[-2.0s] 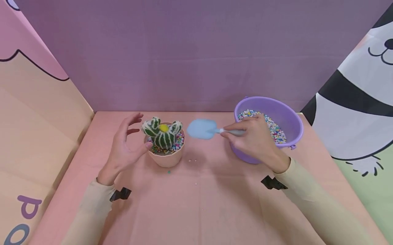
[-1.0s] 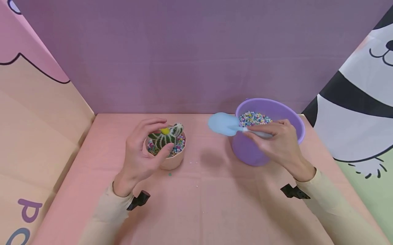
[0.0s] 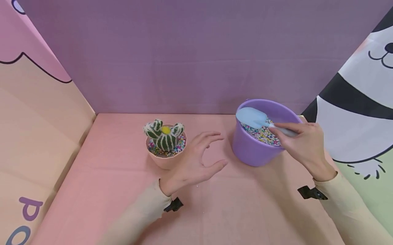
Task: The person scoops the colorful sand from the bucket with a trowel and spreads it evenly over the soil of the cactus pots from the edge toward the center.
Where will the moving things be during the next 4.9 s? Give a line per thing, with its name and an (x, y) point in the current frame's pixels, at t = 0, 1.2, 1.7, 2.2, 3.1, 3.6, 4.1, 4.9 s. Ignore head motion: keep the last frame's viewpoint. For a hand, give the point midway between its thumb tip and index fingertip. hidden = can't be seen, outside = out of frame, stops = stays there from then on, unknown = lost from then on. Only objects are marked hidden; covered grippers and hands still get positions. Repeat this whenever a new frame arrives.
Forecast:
light blue trowel: (263, 122) (291, 128) (272, 130) (268, 130) (276, 126) (276, 126) (272, 127) (269, 128)
left hand: (231, 148) (250, 127) (250, 127) (251, 128) (251, 127) (249, 125) (245, 125) (241, 124)
right hand: (276, 128) (303, 130) (285, 131) (281, 132) (295, 131) (296, 132) (291, 132) (288, 133)

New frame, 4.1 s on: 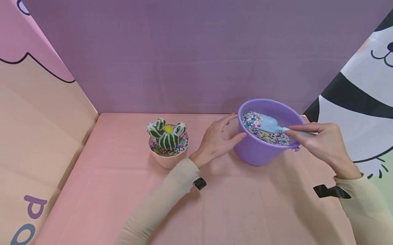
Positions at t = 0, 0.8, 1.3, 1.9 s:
light blue trowel: (274, 127) (271, 127) (267, 126) (263, 128)
left hand: (247, 124) (242, 124) (239, 123) (233, 119)
right hand: (293, 131) (290, 132) (286, 131) (282, 132)

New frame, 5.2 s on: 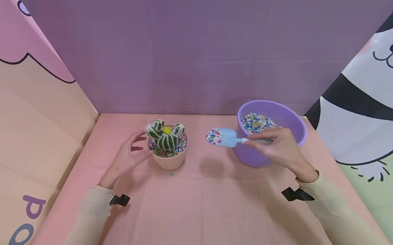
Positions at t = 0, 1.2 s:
light blue trowel: (233, 139) (211, 141)
right hand: (251, 141) (230, 141)

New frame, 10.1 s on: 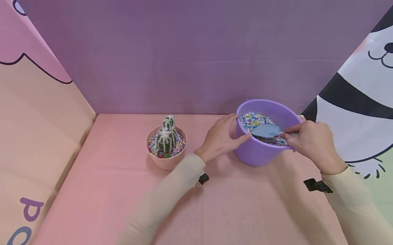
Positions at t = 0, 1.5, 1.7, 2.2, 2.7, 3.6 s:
light blue trowel: (274, 131) (275, 125) (275, 125) (275, 126) (273, 127) (266, 130)
left hand: (250, 125) (251, 125) (250, 126) (250, 126) (246, 125) (240, 131)

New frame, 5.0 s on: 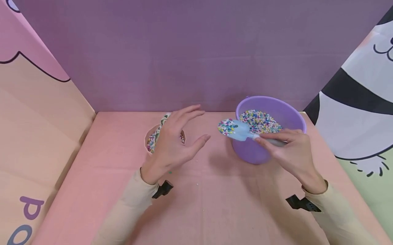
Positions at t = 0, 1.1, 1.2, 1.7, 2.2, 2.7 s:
light blue trowel: (245, 133) (230, 135) (230, 134) (224, 138) (220, 139) (214, 139)
left hand: (214, 125) (162, 121) (160, 122) (155, 130) (164, 141) (165, 141)
right hand: (264, 138) (249, 139) (249, 139) (244, 141) (240, 142) (234, 143)

